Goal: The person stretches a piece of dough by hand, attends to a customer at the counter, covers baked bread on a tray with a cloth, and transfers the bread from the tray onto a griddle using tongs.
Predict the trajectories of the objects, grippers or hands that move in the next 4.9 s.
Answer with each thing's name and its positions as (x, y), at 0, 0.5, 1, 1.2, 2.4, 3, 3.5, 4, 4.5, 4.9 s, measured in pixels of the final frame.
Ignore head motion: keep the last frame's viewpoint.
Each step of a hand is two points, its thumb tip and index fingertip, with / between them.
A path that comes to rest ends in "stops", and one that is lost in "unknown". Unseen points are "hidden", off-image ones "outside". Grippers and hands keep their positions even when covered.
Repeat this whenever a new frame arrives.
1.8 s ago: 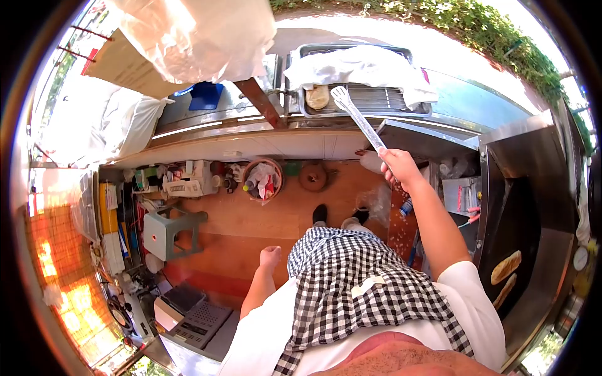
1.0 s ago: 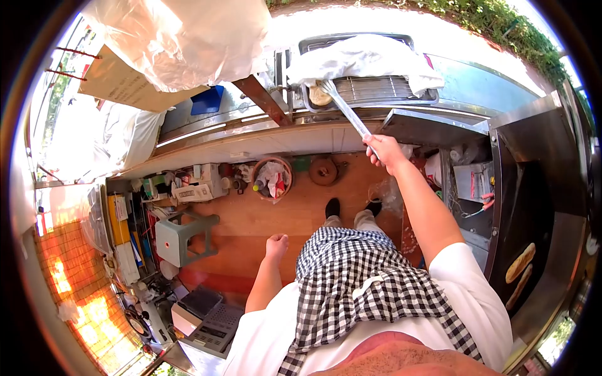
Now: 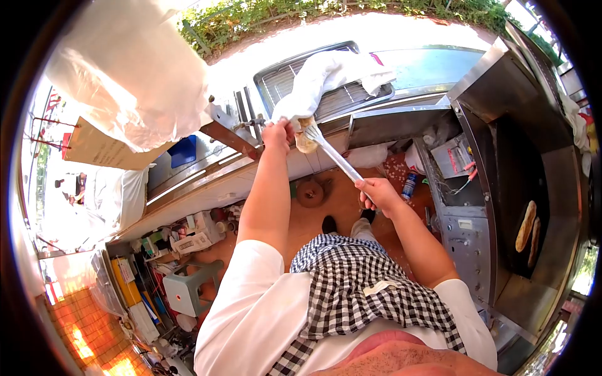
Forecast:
metal tongs: (337, 158) (353, 179) (373, 178) (412, 183) (508, 255) (498, 263) (497, 248) (505, 221) (508, 191) (503, 191)
white cloth: (322, 75) (302, 67) (320, 74) stops
oblong baked flatbread: (306, 134) (323, 141) (360, 131) (437, 138) (545, 236) stops
left hand: (285, 118)/(282, 120) (250, 51)/(250, 50) (259, 86)/(257, 88) (287, 119)/(285, 118) (301, 209)/(301, 212) (296, 221)/(294, 217) (286, 227)/(287, 222) (287, 220)/(287, 222) (294, 219)/(293, 222) (303, 209)/(304, 214)
right hand: (359, 183)/(359, 192) (378, 208)/(377, 218) (393, 218)/(392, 230) (424, 229)/(418, 238) (495, 273)/(485, 271) (476, 274)/(465, 270) (473, 263)/(464, 259) (490, 238)/(477, 237) (492, 214)/(478, 219) (485, 219)/(475, 218)

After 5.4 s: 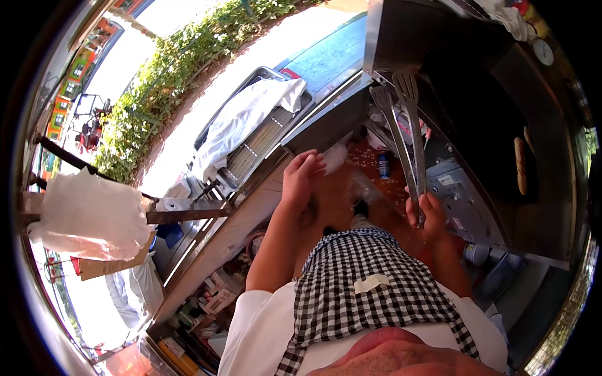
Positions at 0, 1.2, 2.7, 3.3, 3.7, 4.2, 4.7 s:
metal tongs: (406, 146) (376, 161) (375, 168) (427, 174) (484, 198) (493, 218) (483, 192)
left hand: (311, 157)/(316, 152) (287, 145)/(295, 141) (291, 254)/(292, 258) (290, 236)/(290, 239) (287, 244)/(288, 245) (286, 240)/(289, 242) (291, 225)/(292, 227)
right hand: (424, 194)/(407, 190) (411, 203)/(394, 202) (401, 204)/(393, 209) (432, 212)/(421, 212) (473, 222)/(461, 218) (484, 231)/(474, 225) (475, 221)/(460, 216)

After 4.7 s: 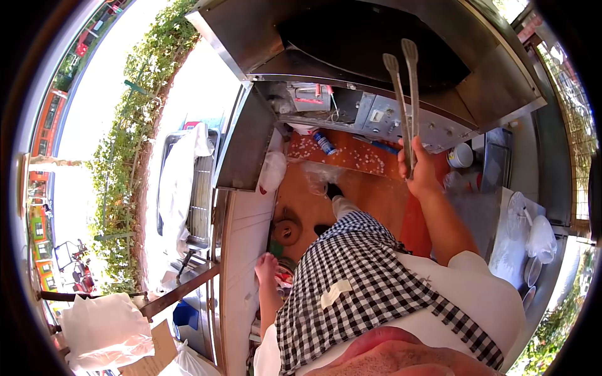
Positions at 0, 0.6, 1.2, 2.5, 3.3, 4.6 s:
metal tongs: (407, 105) (316, 145) (301, 174) (292, 173) (281, 197) (285, 257)
left hand: (268, 253)/(271, 254) (235, 171)/(251, 161) (196, 175)/(217, 153) outside/(161, 354) (272, 286)/(268, 286) (322, 323)/(323, 323)
right hand: (419, 138)/(401, 144) (364, 178)/(346, 187) (356, 194)/(344, 204) (340, 191)/(332, 207) (324, 201)/(323, 212) (314, 258)/(321, 257)

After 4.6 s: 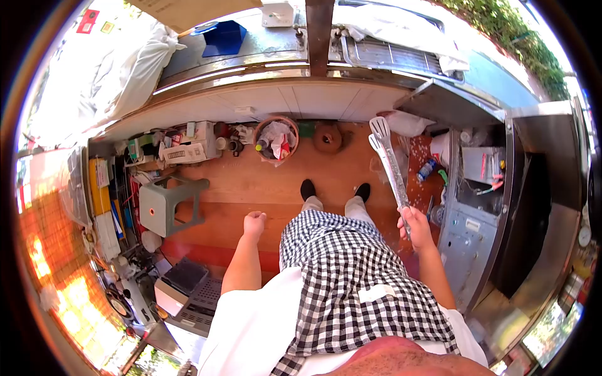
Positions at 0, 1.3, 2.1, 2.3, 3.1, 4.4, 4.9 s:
metal tongs: (391, 171) (412, 226) (380, 235) (379, 228) (368, 210) (366, 204) (382, 218)
left hand: (264, 214)/(262, 215) (276, 205)/(273, 205) (249, 194)/(249, 195) (249, 200)/(248, 200) (239, 198)/(239, 200) (237, 201)/(236, 204) (259, 198)/(258, 200)
right hand: (407, 208)/(400, 212) (409, 250)/(400, 254) (372, 256)/(364, 260) (372, 254)/(364, 256) (365, 234)/(357, 240) (363, 230)/(357, 237) (379, 242)/(371, 248)

